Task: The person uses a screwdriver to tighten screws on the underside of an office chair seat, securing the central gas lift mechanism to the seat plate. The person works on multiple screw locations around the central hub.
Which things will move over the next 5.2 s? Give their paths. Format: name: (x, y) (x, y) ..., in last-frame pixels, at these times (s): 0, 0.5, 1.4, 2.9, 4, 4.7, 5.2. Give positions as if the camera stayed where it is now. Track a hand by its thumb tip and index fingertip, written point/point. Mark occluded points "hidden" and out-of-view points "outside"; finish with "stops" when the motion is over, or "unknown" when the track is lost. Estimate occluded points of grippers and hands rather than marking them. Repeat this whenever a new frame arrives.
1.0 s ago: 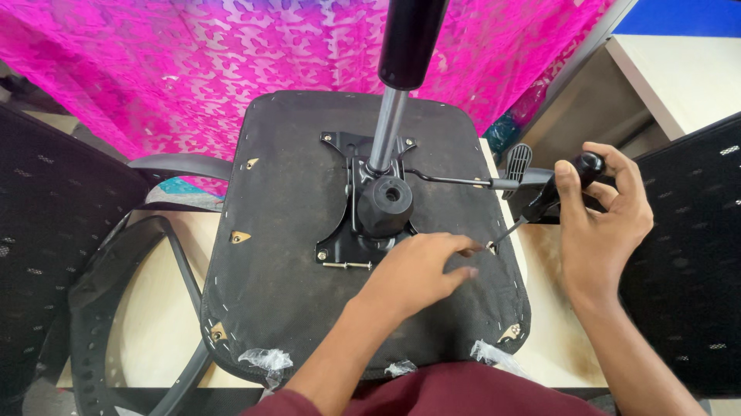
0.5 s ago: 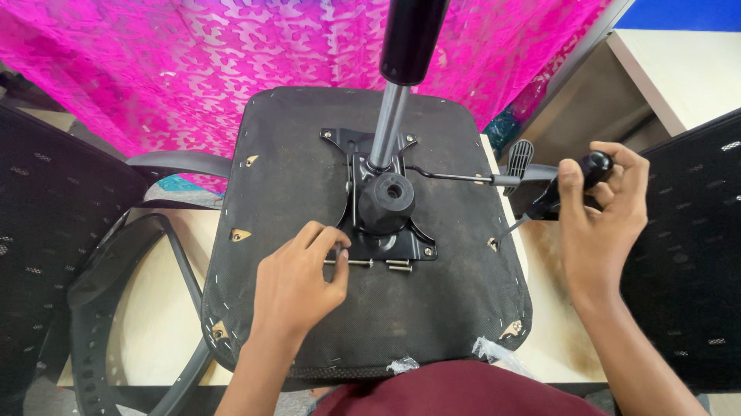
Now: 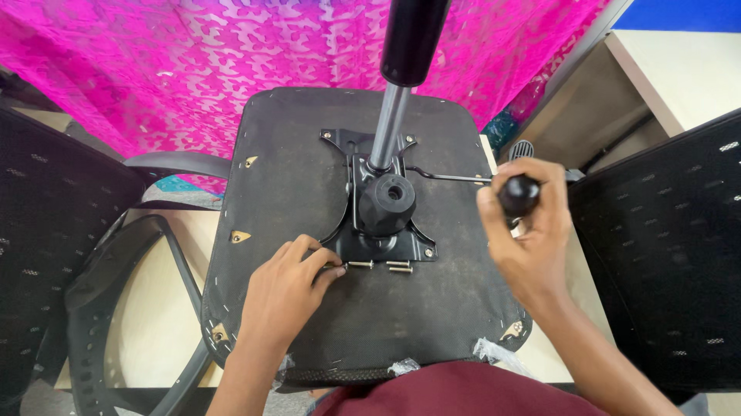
black-handled screwdriver: (518, 199) (436, 237) (546, 133) (537, 123) stops
silver screw: (336, 266) (397, 240) hidden hidden hidden hidden hidden
left hand: (341, 271)/(332, 265) (389, 243)/(391, 241) (421, 268)/(414, 267) (418, 270)/(411, 270) stops
right hand: (483, 193)/(505, 176) (402, 250)/(402, 234) (477, 166)/(471, 146) (484, 178)/(476, 155) (489, 173)/(488, 157) (487, 175)/(476, 156) (488, 174)/(475, 157)

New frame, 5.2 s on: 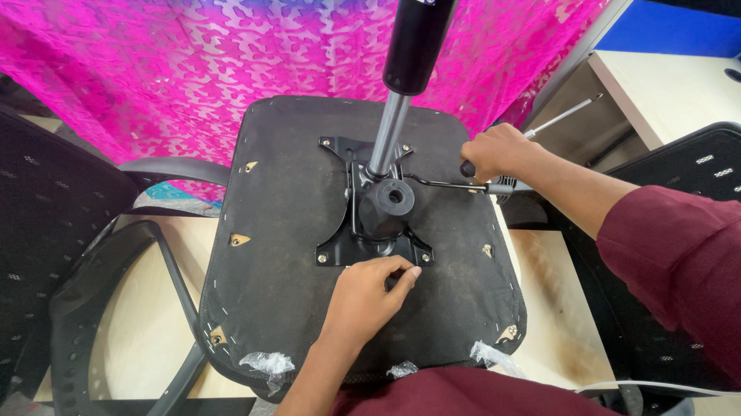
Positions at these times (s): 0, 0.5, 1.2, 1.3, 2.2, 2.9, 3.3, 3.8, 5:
black-handled screwdriver: (528, 135) (530, 135) (504, 83) (538, 105) (532, 126) (523, 122) (522, 124) (524, 125) (514, 121)
left hand: (418, 271)/(410, 275) (418, 270)/(412, 275) (419, 273)/(411, 274) (419, 273)/(411, 274) (415, 268)/(408, 265) (410, 169)/(414, 173) (412, 170)/(415, 183) (411, 171)/(415, 184) (412, 168)/(413, 178)
right hand: (481, 182)/(469, 165) (482, 183)/(471, 168) (488, 103)/(494, 81) (510, 75)/(515, 33) (537, 90)/(560, 73) (550, 84)/(554, 60) (537, 82)/(548, 65) (554, 83)/(560, 54) (525, 76)/(529, 63)

